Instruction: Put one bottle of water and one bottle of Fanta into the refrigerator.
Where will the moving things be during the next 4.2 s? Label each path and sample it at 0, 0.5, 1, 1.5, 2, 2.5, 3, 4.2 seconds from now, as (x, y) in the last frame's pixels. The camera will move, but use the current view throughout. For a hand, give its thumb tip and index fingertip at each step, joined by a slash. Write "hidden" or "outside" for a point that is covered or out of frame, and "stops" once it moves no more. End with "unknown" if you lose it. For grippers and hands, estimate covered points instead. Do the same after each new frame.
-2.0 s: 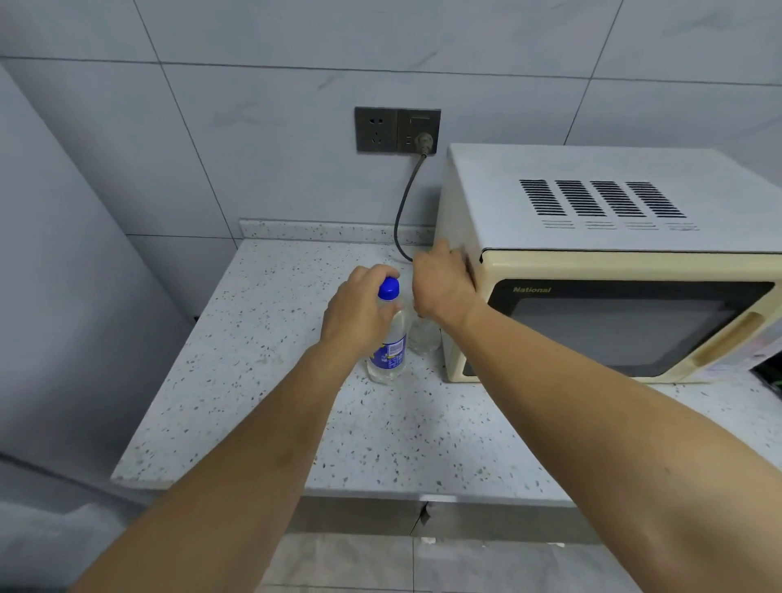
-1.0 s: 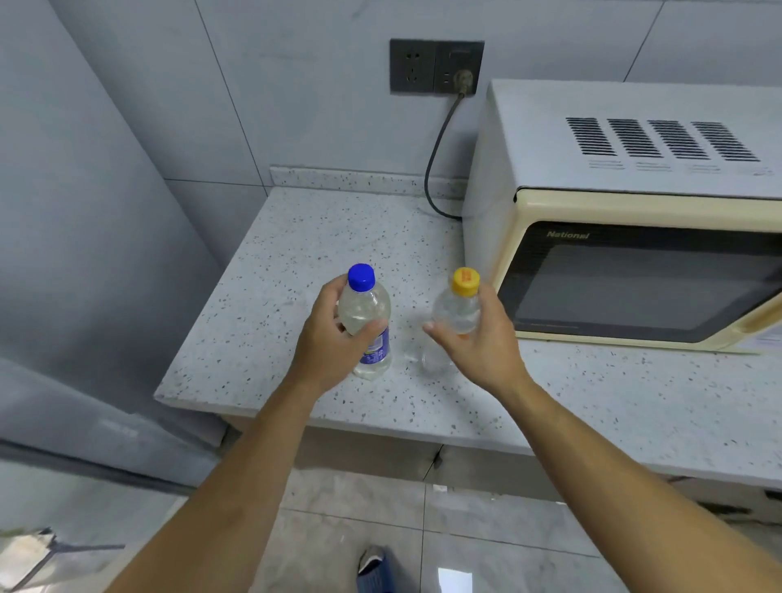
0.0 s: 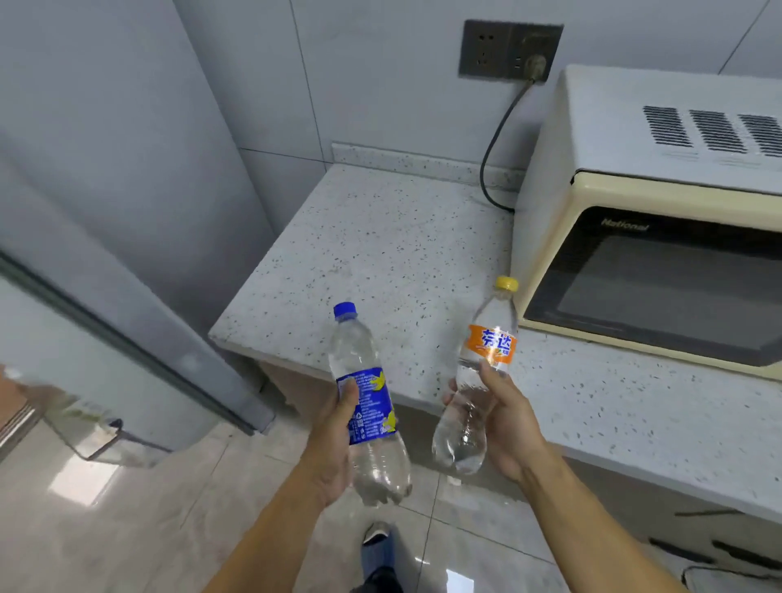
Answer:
clear water bottle with blue cap and blue label: (368, 405) outside outside outside outside outside outside outside
Fanta bottle with yellow cap and orange label: (479, 377) outside outside outside outside outside outside outside
left hand: (361, 381)/(379, 390) outside outside outside outside outside outside outside
right hand: (472, 364)/(463, 369) (337, 534)/(314, 570) outside outside outside outside outside outside

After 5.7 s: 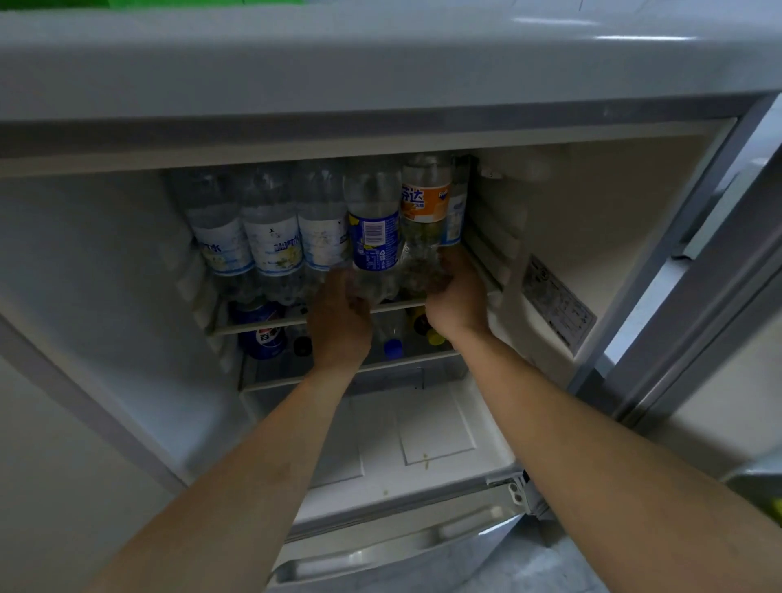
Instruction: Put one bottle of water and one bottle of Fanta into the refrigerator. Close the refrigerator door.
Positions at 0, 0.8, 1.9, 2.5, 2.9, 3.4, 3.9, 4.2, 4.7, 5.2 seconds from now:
grey upper refrigerator door: (644, 501) (644, 501) (644, 501) (644, 501) (696, 331) (769, 438) (590, 560) (460, 455) (349, 392) (351, 350)
left hand: (356, 296)/(358, 277) (449, 477)/(442, 451) outside outside outside outside unknown
right hand: (428, 270)/(428, 258) (533, 546)/(538, 518) outside outside outside outside unknown

